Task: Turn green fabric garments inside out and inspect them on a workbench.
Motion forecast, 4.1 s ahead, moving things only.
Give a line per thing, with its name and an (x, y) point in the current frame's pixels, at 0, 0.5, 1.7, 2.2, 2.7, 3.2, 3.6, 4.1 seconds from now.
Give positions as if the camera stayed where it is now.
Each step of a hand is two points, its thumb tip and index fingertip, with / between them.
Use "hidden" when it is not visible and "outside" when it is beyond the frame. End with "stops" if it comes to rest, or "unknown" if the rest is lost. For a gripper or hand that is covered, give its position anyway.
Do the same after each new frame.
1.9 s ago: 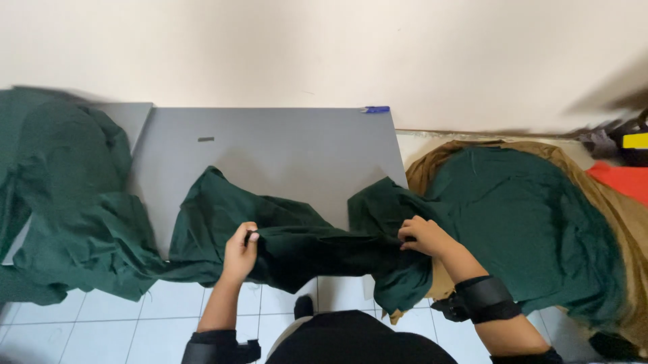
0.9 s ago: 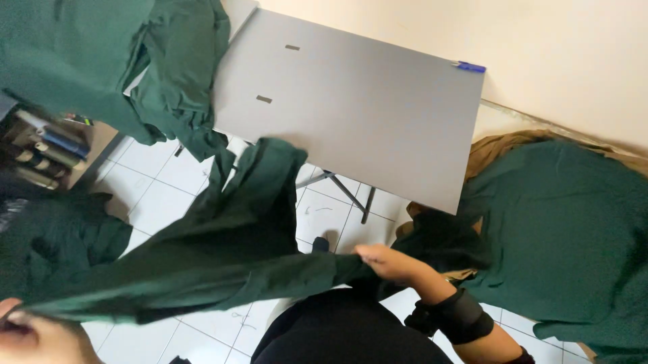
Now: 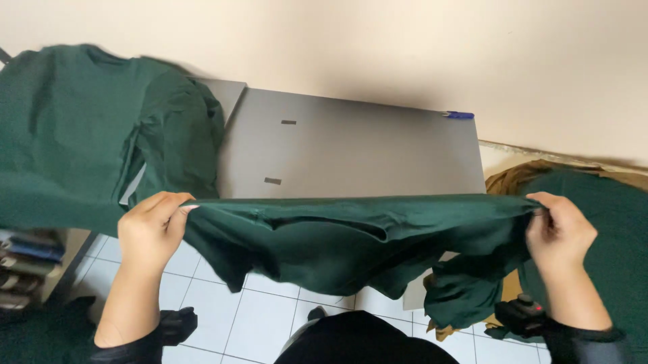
dark green long-sleeve shirt: (334, 248) (356, 182) (369, 206) (367, 211) (365, 212) (365, 207) (360, 207) (357, 207)
blue thread snips: (459, 115) hidden (447, 112) (447, 126) (462, 132) (384, 128) (336, 124) (331, 123)
left hand: (190, 203)/(189, 198) (217, 87)/(220, 89) (321, 150)/(318, 146) (322, 152)/(321, 148) (317, 142)/(316, 142) (319, 126)/(318, 127) stops
right hand: (545, 205)/(536, 200) (598, 132)/(588, 119) (456, 123)/(455, 115) (456, 137)/(457, 127) (463, 147)/(467, 133) (382, 139)/(383, 132) (335, 132)/(339, 128) (329, 129)/(332, 127)

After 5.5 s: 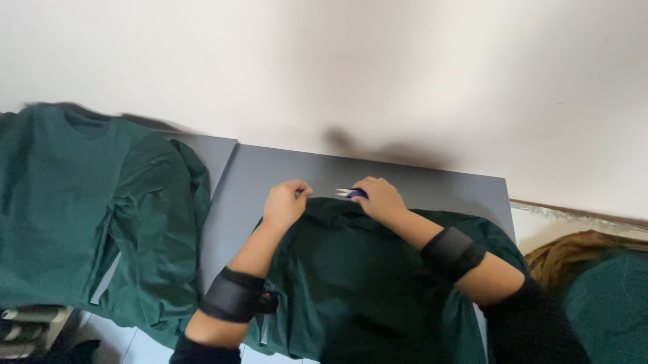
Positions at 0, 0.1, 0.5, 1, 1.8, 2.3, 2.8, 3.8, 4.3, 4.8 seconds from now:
dark green long-sleeve shirt: (370, 283) (371, 286) (371, 286) (371, 274) (385, 279) outside outside outside outside outside
blue thread snips: (353, 193) (385, 192) (468, 189) (464, 166) stops
left hand: (308, 192)/(309, 190) (294, 213)/(292, 211) (209, 323)/(210, 335) (199, 331)/(188, 343) (307, 186)/(308, 183) (250, 199)/(250, 203) (188, 291)/(189, 282) outside outside outside
right hand: (353, 199)/(355, 192) (384, 197)/(386, 189) (468, 199)/(474, 190) (450, 220)/(447, 206) (498, 232)/(503, 227) (571, 289)/(585, 281) outside outside outside/(372, 353) (291, 345)/(276, 343)

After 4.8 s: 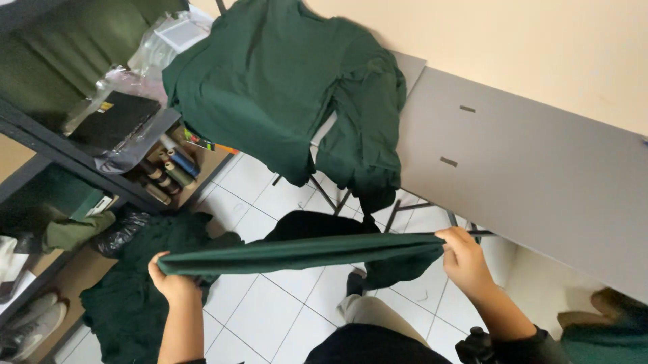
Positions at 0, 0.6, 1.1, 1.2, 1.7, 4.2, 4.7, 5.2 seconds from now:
dark green long-sleeve shirt: (314, 248) (244, 218) (278, 150) (288, 128) (312, 120) hidden (269, 75) (269, 75)
dark green long-sleeve shirt: (613, 344) (613, 344) (613, 344) (613, 344) (613, 344) (613, 344) (613, 344) outside
right hand: (448, 244)/(439, 236) (393, 185)/(386, 175) (412, 89)/(406, 81) (419, 63)/(417, 59) (396, 131)/(411, 126) outside outside outside

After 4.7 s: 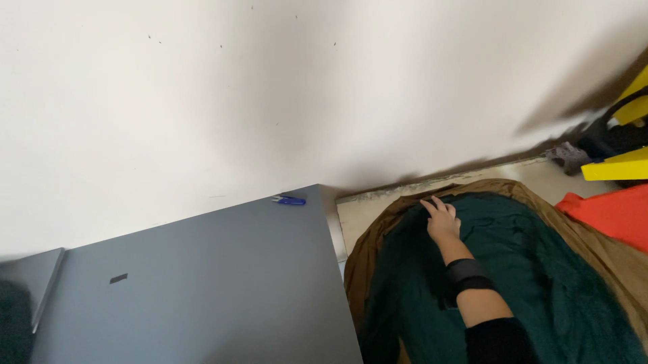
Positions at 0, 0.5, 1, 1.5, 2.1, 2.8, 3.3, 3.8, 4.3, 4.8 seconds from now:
dark green long-sleeve shirt: (506, 278) (517, 292) (561, 331) outside outside outside (214, 316) (251, 320) (255, 323) (247, 324)
blue thread snips: (291, 200) (291, 200) (291, 200) (291, 200) (291, 200) (291, 200) (291, 201) (290, 202) (295, 211) (298, 216)
right hand: (431, 221)/(422, 202) (452, 239)/(447, 239) (486, 343)/(488, 348) outside outside outside (286, 205)/(279, 198) (306, 211)/(304, 195) (311, 217)/(313, 204) (308, 222)/(307, 210)

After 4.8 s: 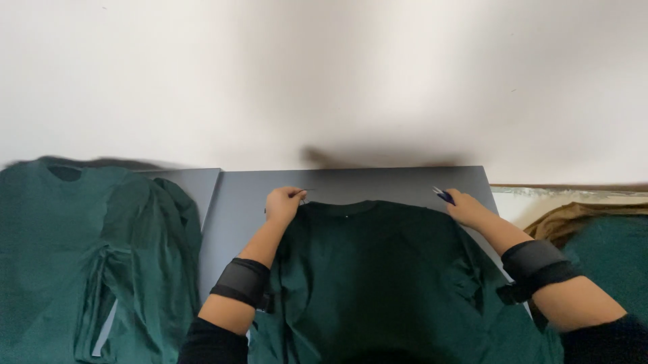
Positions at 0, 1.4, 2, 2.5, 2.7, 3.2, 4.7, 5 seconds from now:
blue thread snips: (444, 196) (322, 195) (430, 214) (493, 263) (475, 297) (475, 292) (384, 220) (352, 211)
left hand: (304, 193)/(302, 193) (307, 179)/(303, 179) (246, 267)/(239, 270) outside (240, 325)/(226, 331) (271, 288)/(260, 275) (337, 208)/(335, 207) (341, 205)/(339, 205)
right hand: (452, 205)/(449, 193) (317, 202)/(321, 196) (425, 218)/(429, 211) (496, 264)/(498, 265) (464, 300)/(490, 274) (464, 308)/(475, 281) (382, 226)/(385, 213) (350, 214)/(355, 206)

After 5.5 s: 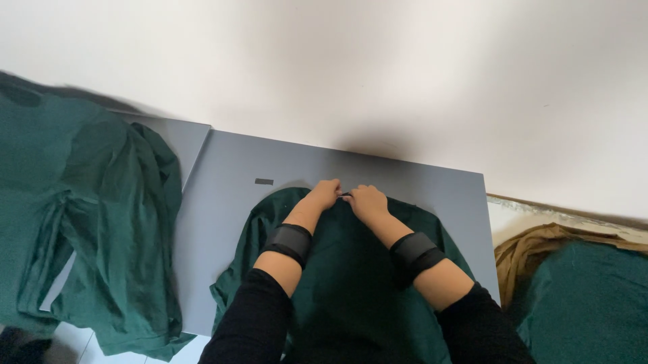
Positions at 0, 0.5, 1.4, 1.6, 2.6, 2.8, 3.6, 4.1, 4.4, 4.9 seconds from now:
dark green long-sleeve shirt: (359, 278) (357, 273) (351, 276) (341, 281) (335, 263) (332, 263) (335, 257) (337, 253) (346, 255) (335, 267)
blue thread snips: (346, 196) (408, 200) (435, 310) (425, 305) (410, 330) (413, 320) outside outside outside outside
left hand: (341, 191)/(339, 189) (312, 207)/(306, 207) (251, 305)/(225, 299) (251, 300)/(242, 297) (235, 324)/(242, 287) (234, 311)/(243, 273) (189, 317)/(200, 315) (219, 329)/(223, 334) (210, 363)/(210, 361) (216, 347)/(222, 331)
right hand: (344, 197)/(352, 198) (403, 200)/(407, 201) (427, 318)/(457, 281) (425, 312)/(430, 304) (424, 334)/(397, 317) (424, 327)/(407, 301) outside outside outside/(443, 361) outside/(432, 352)

